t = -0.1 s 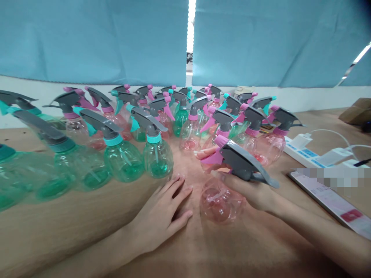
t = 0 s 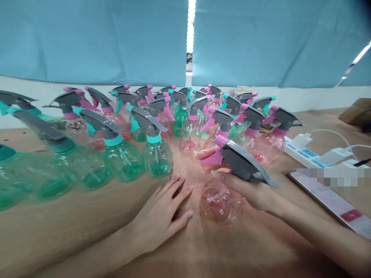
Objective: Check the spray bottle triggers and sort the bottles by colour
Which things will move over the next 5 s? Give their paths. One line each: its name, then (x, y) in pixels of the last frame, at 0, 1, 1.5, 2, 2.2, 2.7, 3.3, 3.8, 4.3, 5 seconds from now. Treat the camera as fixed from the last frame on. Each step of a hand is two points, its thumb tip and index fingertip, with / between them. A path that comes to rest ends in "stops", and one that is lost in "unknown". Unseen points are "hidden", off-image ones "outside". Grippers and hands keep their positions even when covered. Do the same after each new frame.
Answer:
right hand: (216, 172)/(216, 172) (222, 178)/(240, 181) (223, 176)/(236, 177) (221, 175)/(206, 162) (221, 175)/(204, 156) (222, 175)/(203, 157) (221, 177)/(220, 177) (227, 179)/(236, 177) (219, 172)/(232, 178) (233, 221)/(233, 172)

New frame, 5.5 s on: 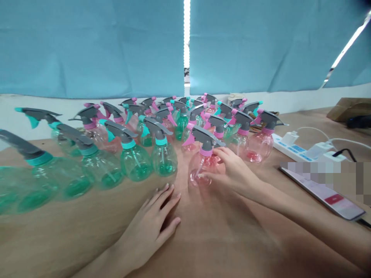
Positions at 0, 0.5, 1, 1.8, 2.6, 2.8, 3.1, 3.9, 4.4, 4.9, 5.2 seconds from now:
pink spray bottle with grey head: (204, 159) (191, 148) stops
pink spray bottle with grey head: (217, 139) (217, 139) (217, 139) (216, 141) (247, 181) (263, 194) (268, 197) (238, 167) (234, 164) (230, 165) (230, 164)
right hand: (203, 175)/(207, 152) (191, 160)/(197, 137) (203, 156)/(202, 143) (210, 140)/(216, 133) (239, 187)/(242, 172) (245, 189)/(235, 161) (247, 184)/(238, 172) (222, 152)/(236, 161) (224, 152)/(229, 159) (221, 152)/(225, 159) (221, 152)/(221, 158)

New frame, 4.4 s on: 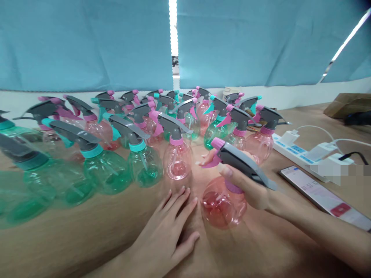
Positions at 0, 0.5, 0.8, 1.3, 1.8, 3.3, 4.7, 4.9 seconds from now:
right hand: (215, 167)/(222, 175) (212, 165)/(217, 173) (212, 165)/(213, 171) (213, 164)/(222, 172) (214, 163)/(221, 177) (214, 162)/(214, 165) (213, 165)/(230, 172) (211, 169)/(227, 172)

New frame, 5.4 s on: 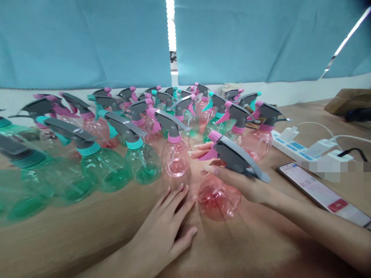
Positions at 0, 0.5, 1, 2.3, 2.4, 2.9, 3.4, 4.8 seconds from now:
pink spray bottle with grey head: (224, 183) (224, 183) (227, 186) (227, 184) (226, 185) (226, 185) (226, 191) (226, 189)
right hand: (204, 170)/(223, 176) (205, 169)/(220, 176) (209, 170)/(217, 174) (206, 173)/(194, 155) (205, 174)/(195, 156) (202, 174)/(197, 154) (203, 179)/(200, 166) (220, 181)/(220, 175)

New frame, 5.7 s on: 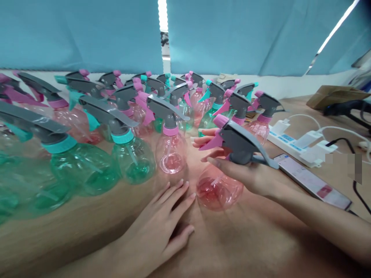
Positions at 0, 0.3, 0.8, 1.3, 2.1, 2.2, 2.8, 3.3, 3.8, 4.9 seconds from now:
pink spray bottle with grey head: (227, 172) (226, 172) (226, 171) (226, 171) (243, 179) (245, 180) (238, 179) (211, 142) (203, 136) (203, 134)
pink spray bottle with grey head: (237, 123) (237, 123) (237, 123) (237, 123) (237, 123) (237, 123) (237, 123) (237, 123) (237, 123) (231, 129)
left hand: (189, 226)/(197, 195) (189, 226)/(196, 196) (189, 227)/(195, 195) (188, 226)/(196, 195) (189, 222)/(196, 194) (189, 221)/(195, 193) (197, 216)/(199, 191) (199, 210)/(202, 188) unknown
right hand: (208, 159)/(205, 151) (208, 157)/(200, 141) (207, 159)/(212, 155) (209, 159)/(217, 166) (224, 164)/(211, 146) (221, 165)/(211, 140) (242, 201)/(242, 167) (212, 154)/(213, 133) (205, 144)/(204, 125) (225, 130)/(233, 123)

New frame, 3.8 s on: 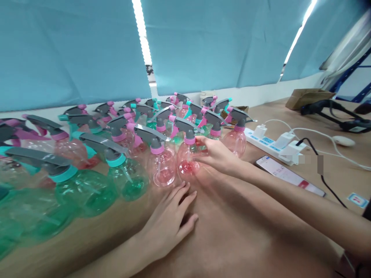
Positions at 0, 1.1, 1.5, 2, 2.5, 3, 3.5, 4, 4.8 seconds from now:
pink spray bottle with grey head: (214, 137) (214, 141) (239, 180) (240, 206) (224, 204) (204, 198) (208, 199) (198, 192) hidden
right hand: (191, 158)/(190, 141) (208, 143)/(216, 135) (233, 188)/(238, 169) (225, 204)/(228, 194) (203, 188)/(204, 186) (191, 176)/(203, 183) (195, 176)/(196, 184) (183, 176)/(178, 170) unknown

